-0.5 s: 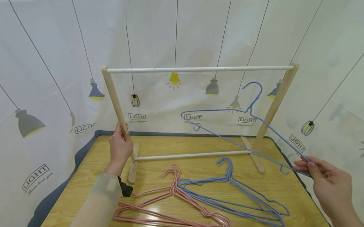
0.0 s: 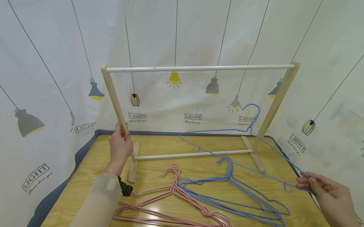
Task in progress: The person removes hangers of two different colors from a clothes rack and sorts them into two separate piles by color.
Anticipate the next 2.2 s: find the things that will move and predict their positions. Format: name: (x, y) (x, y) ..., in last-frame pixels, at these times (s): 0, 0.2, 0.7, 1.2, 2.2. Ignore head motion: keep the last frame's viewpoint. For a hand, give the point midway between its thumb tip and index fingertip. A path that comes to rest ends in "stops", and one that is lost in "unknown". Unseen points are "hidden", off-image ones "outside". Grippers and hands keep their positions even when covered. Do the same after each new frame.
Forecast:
blue wire hanger: (248, 151) (248, 159) (243, 177) (239, 188) (235, 192)
right hand: (297, 171) (297, 177) (293, 192) (285, 199) (281, 196)

